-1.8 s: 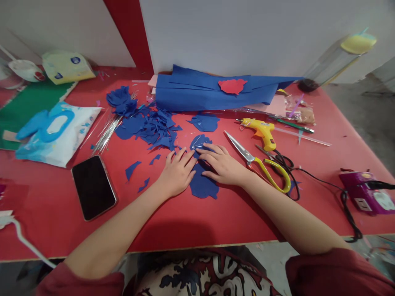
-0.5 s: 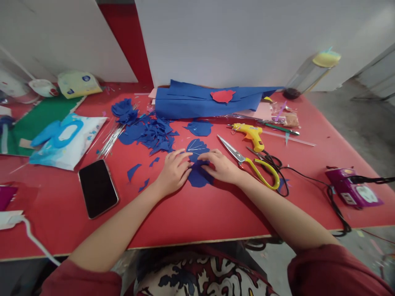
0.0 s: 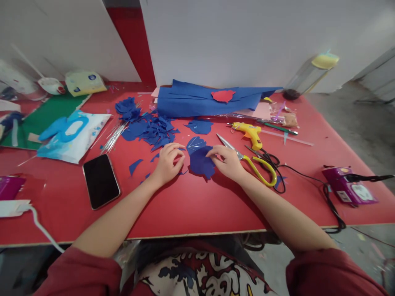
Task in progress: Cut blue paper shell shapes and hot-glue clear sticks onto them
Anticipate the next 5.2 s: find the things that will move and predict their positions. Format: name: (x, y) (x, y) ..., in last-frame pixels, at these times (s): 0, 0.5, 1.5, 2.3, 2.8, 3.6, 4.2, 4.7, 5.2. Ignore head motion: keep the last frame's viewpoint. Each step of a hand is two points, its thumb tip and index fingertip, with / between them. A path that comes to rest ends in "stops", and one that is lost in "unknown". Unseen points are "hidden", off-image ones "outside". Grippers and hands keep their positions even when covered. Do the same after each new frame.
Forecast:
yellow hot glue gun: (249, 132) (249, 132) (247, 130) (238, 122) (232, 126) (220, 137) (218, 119) (242, 132) (249, 96)
plain blue paper shell: (202, 163) (202, 180) stops
left hand: (183, 156)/(183, 159) (182, 157)/(186, 155) (190, 167)/(194, 160) (188, 167)/(193, 161) (188, 166)/(193, 161) (190, 166)/(193, 161) (186, 162)/(189, 156) (191, 169)/(196, 163) (207, 189)/(212, 182)
right hand: (211, 154)/(206, 158) (205, 168)/(195, 171) (249, 140)/(252, 137) (239, 130)/(236, 131) (222, 141)/(221, 138) (213, 149)/(214, 149) (219, 133)/(222, 133) (236, 147)/(250, 157) (237, 119)/(259, 136)

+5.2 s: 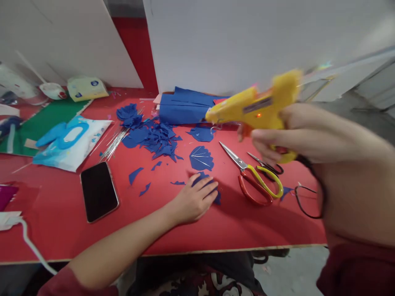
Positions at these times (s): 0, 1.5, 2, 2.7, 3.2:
yellow hot glue gun: (260, 109) hidden (210, 146) stops
left hand: (211, 202)/(217, 194) (199, 182)/(199, 172) (199, 182)/(199, 172) unknown

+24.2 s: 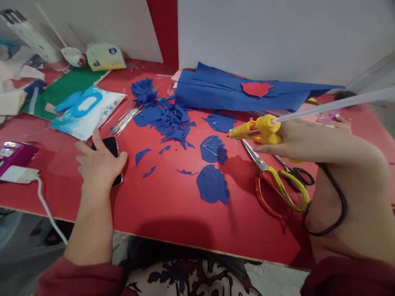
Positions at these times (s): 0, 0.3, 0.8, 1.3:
yellow hot glue gun: hidden (254, 133) (254, 127) (254, 121)
black smartphone: (109, 161) (110, 160) (123, 157) (119, 159)
left hand: (131, 149)/(95, 131) (130, 150)/(97, 131) (141, 150)/(120, 129) (211, 182)/(217, 170)

